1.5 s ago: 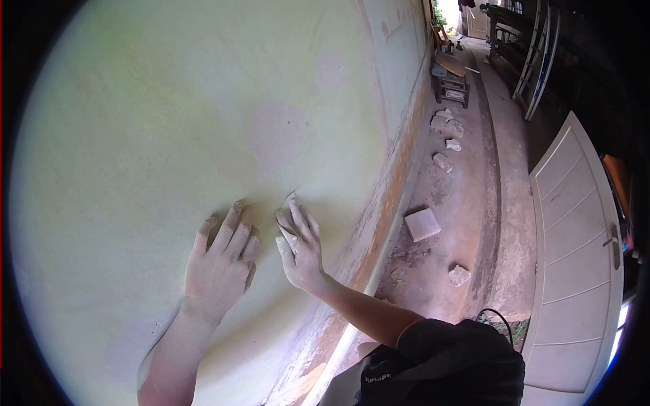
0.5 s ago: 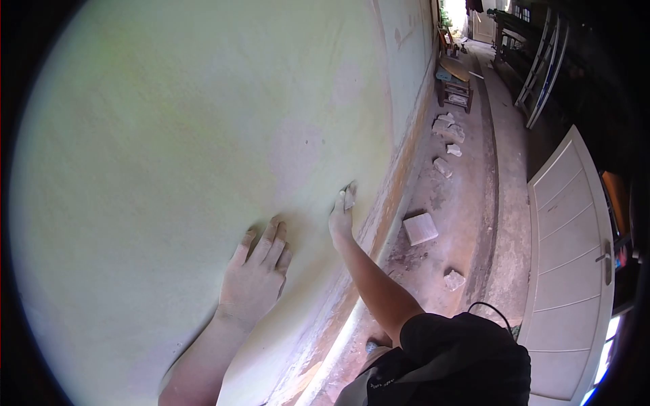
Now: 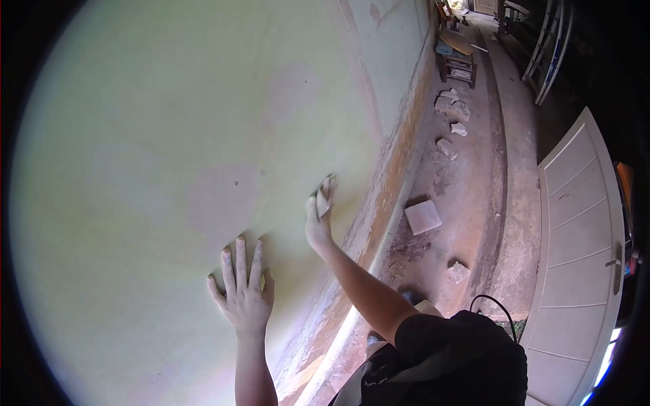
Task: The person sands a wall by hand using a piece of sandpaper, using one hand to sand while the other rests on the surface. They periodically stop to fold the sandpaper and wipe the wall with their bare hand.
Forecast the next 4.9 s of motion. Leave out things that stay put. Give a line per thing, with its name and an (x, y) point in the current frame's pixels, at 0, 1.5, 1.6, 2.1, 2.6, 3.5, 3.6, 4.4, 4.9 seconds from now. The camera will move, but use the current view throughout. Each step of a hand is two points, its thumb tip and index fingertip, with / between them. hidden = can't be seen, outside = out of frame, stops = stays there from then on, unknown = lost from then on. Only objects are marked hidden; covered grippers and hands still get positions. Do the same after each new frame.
folded sandpaper sheet: (324, 197) (338, 185) (352, 160) (346, 169) (344, 183) (338, 214) (336, 218) (347, 199) (344, 178)
right hand: (310, 195)/(328, 178) (331, 197)/(331, 182) (345, 166)/(344, 159) (342, 177)/(340, 166) (339, 195)/(340, 181) (330, 227)/(333, 211) (325, 236)/(330, 218) (343, 195)/(342, 193) (330, 186)/(343, 167)

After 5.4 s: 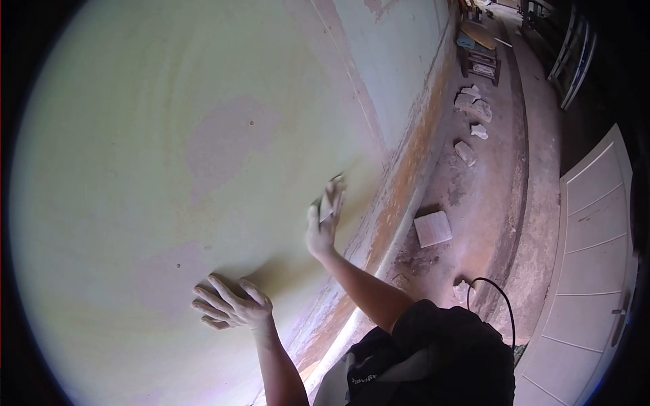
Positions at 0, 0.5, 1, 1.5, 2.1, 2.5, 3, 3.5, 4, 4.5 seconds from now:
folded sandpaper sheet: (330, 198) (329, 198) (267, 245) (277, 203) (145, 303) (72, 350) hidden hidden (103, 390) hidden
left hand: (240, 280)/(206, 277) (244, 281)/(217, 274) (197, 316)/(159, 324) (206, 357)/(168, 362) (203, 381)/(165, 377) (207, 391)/(174, 382) outside outside outside outside
right hand: (312, 205)/(331, 183) (310, 201)/(330, 180) (249, 267)/(253, 231) (257, 213)/(278, 179) (137, 313)/(129, 276) (79, 352)/(53, 337) unknown

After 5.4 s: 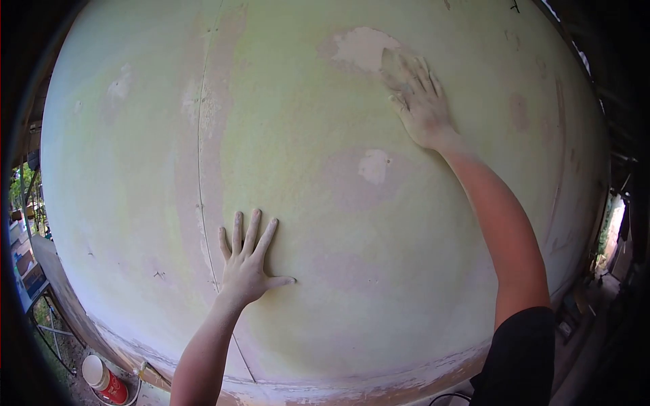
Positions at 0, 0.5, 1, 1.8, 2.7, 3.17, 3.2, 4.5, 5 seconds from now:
folded sandpaper sheet: (398, 71) (408, 62) (435, 63) (432, 66) (390, 92) (393, 97) (403, 88) (381, 80) (384, 108)
left hand: (293, 283)/(273, 220) (336, 168)/(342, 125) (330, 168)/(338, 129) (328, 169)/(336, 132) (324, 175)/(332, 139) (321, 177)/(331, 141) (321, 178)/(331, 141) (320, 180)/(326, 145) (356, 141)/(369, 98)
right hand: (391, 99)/(381, 74) (403, 74)/(394, 52) (427, 76)/(423, 54) (423, 79)/(424, 56) (394, 118)/(377, 100) (397, 120)/(385, 100) (404, 115)/(392, 96) (371, 107)/(362, 83) (393, 138)/(383, 122)

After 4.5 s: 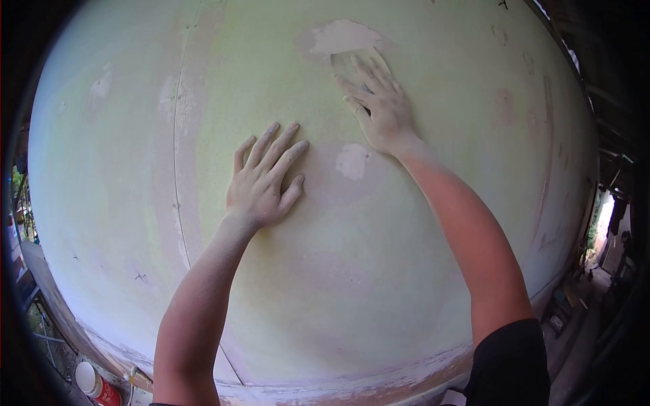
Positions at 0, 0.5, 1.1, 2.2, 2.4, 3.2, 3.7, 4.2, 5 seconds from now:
folded sandpaper sheet: (357, 73) (360, 101) (385, 111) (210, 106) (248, 151) (218, 70) (256, 78) (292, 138) (242, 84)
left hand: (294, 177)/(300, 140) (331, 136)/(343, 92) (362, 117)/(387, 93) (218, 130)/(212, 89) (243, 175)/(255, 132) (225, 96)/(236, 60) (251, 96)/(268, 66) (272, 162)/(307, 134) (232, 111)/(255, 70)
right hand: (347, 101)/(338, 77) (370, 132)/(359, 115) (374, 123)/(390, 97) (348, 139)/(354, 98) (350, 135)/(357, 96) (353, 134)/(358, 99) (353, 133)/(358, 98) stops

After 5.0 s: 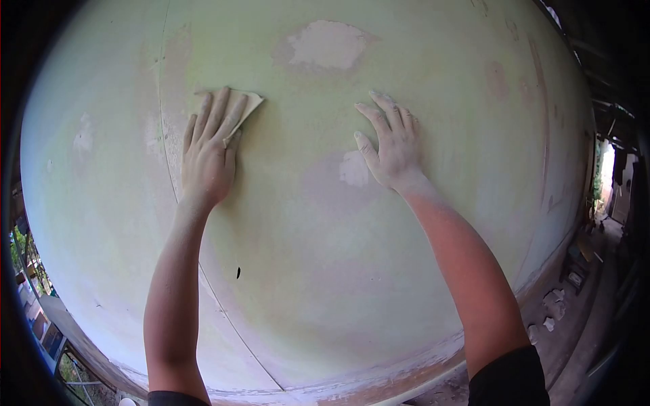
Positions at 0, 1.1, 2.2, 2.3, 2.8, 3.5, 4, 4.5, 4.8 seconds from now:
folded sandpaper sheet: (234, 110) (187, 210) (139, 263) (116, 254) (172, 272) (182, 299) (180, 240) (169, 253) (183, 270)
left hand: (229, 138)/(244, 92) (197, 229)/(187, 194) (142, 282)/(139, 257) (123, 271)/(116, 246) (171, 292)/(175, 273) (168, 308)/(164, 283) (130, 261)/(125, 237) (129, 262)/(128, 246) (132, 261)/(132, 245)
right hand: (360, 134)/(361, 105) (359, 134)/(362, 105) (284, 175)/(286, 132) (287, 176)/(290, 133) (194, 293)/(177, 255) (180, 318)/(181, 301) (172, 248)/(171, 225) (167, 257)/(167, 238) (182, 274)/(180, 260)

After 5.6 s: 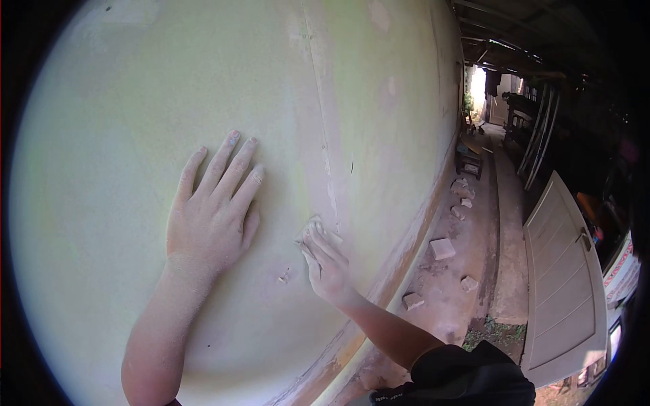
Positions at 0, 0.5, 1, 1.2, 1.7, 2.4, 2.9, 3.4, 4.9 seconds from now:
folded sandpaper sheet: (316, 234) (316, 215) (312, 192) (314, 250) (348, 237) (339, 215) (346, 234) (337, 258) (325, 225)
left hand: (249, 203)/(252, 170) (246, 208)/(251, 173) (248, 218)/(254, 188) (252, 225)/(258, 197) (260, 230)/(269, 202) (292, 260)/(298, 230) (299, 266)/(299, 243) (293, 260)/(295, 249) (271, 300)/(271, 276)
right hand: (307, 248)/(305, 234) (305, 232)/(304, 216) (304, 211)/(301, 193) (305, 260)/(306, 245) (340, 247)/(344, 237) (340, 228)/(335, 226) (342, 243)/(343, 231) (337, 266)/(338, 254) (319, 232)/(323, 218)

